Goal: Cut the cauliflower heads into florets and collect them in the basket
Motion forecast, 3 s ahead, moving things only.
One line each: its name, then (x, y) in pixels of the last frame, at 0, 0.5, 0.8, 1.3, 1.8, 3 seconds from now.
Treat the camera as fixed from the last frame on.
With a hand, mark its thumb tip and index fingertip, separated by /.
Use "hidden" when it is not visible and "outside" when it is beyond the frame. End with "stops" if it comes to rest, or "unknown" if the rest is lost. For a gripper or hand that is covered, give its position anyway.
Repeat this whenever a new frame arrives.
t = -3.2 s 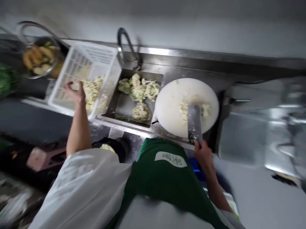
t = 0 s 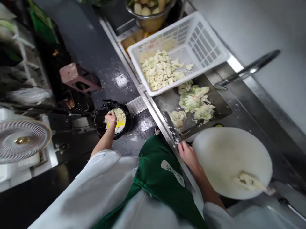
steel cleaver: (172, 129) (217, 171) (216, 173) (224, 175) (232, 179) (239, 183)
white cauliflower chunk: (249, 182) (249, 182) (253, 184) (248, 155) (234, 155) (229, 172)
left hand: (114, 113)/(115, 115) (262, 148)/(261, 146) (261, 190)/(270, 191) (265, 160)/(259, 164) (243, 163)/(236, 156) (230, 179)/(234, 175)
right hand: (178, 145)/(178, 146) (211, 193)/(208, 190) (210, 191)/(207, 186) (220, 193)/(216, 190) (224, 195)/(220, 192) (228, 196)/(224, 193)

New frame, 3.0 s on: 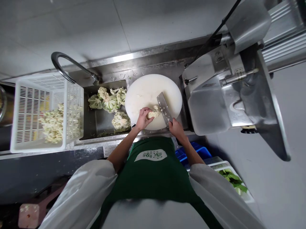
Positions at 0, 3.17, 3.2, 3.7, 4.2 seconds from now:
steel cleaver: (164, 109) (163, 113) (161, 113) (155, 105) (147, 104)
white cauliflower chunk: (154, 113) (149, 118) stops
right hand: (170, 122)/(171, 123) (169, 128)/(171, 127) (168, 127)/(170, 127) (161, 124)/(161, 125) (154, 122)/(154, 122)

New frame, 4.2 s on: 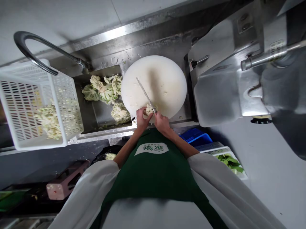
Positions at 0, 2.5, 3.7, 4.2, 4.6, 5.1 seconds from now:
steel cleaver: (146, 95) hidden (167, 103) stops
white cauliflower chunk: (150, 110) (155, 100) (143, 101) (143, 104) (144, 108) (147, 105)
left hand: (152, 114)/(147, 108) (87, 178)/(86, 184) (143, 103)/(139, 99) (136, 105)/(144, 105) (140, 111)/(140, 103) (148, 109)/(145, 103)

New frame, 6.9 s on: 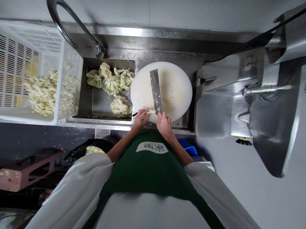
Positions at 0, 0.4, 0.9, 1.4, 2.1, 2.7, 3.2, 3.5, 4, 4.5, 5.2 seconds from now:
steel cleaver: (156, 92) (151, 94) (149, 93) (144, 94) (177, 83) (180, 87) (165, 75) (164, 81) (162, 85) (180, 85) (188, 102)
white cauliflower chunk: (152, 111) (149, 110) (149, 110) (148, 110) (156, 104) (160, 96) (158, 97) (158, 98) (160, 98) (157, 100) (156, 105)
left hand: (149, 114)/(149, 112) (148, 113)/(148, 111) (147, 112)/(148, 111) (147, 113)/(147, 112) (149, 108)/(151, 106) (160, 99)/(158, 97) (158, 99)/(158, 99) (158, 99)/(158, 99) (162, 95)/(161, 95) (155, 95)/(155, 91) (155, 110)/(155, 103)
right hand: (159, 114)/(159, 114) (155, 111)/(156, 111) (155, 115)/(155, 115) (150, 112)/(152, 112) (175, 100)/(176, 100) (177, 105)/(177, 105) (165, 95)/(165, 94) (165, 99)/(165, 98) (163, 101)/(163, 101) (178, 101)/(177, 101) (184, 115)/(182, 115)

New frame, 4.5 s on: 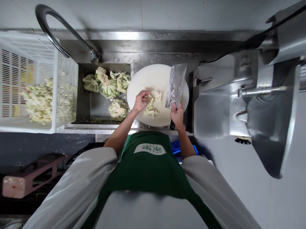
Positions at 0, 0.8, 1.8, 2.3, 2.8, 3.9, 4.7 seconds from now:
steel cleaver: (175, 87) (185, 104) (184, 105) (165, 103) (111, 102) (143, 109) hidden
white cauliflower chunk: (153, 103) (153, 108) (138, 97) hidden hidden hidden hidden
green-stemmed cauliflower chunk: (101, 74) (101, 74) (101, 74) (101, 74) (101, 74) (90, 80) (150, 99)
left hand: (152, 98)/(151, 95) (152, 113)/(152, 107) (141, 101)/(138, 99) unknown
right hand: (175, 104)/(174, 104) (181, 118)/(179, 117) (183, 122)/(183, 121) (156, 119)/(164, 113) (116, 117)/(118, 111) (137, 125)/(145, 122) unknown

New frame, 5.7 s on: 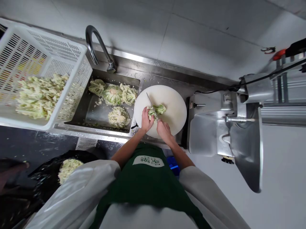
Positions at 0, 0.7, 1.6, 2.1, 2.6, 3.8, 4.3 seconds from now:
steel cleaver: (152, 106) (164, 108) (160, 106) (160, 109) (166, 105) (151, 98) (144, 95)
green-stemmed cauliflower chunk: (155, 112) (149, 120) (147, 113) stops
left hand: (154, 116)/(150, 109) (150, 120)/(148, 111) (157, 124)/(157, 123) (153, 126)/(152, 126) (148, 119)/(147, 116) (145, 113)/(145, 113) (144, 113)/(145, 113)
right hand: (160, 123)/(159, 123) (169, 119)/(169, 122) (164, 125)/(163, 126) (163, 124)/(162, 125) (165, 123)/(164, 124) (156, 113)/(156, 114) (152, 111)/(152, 112)

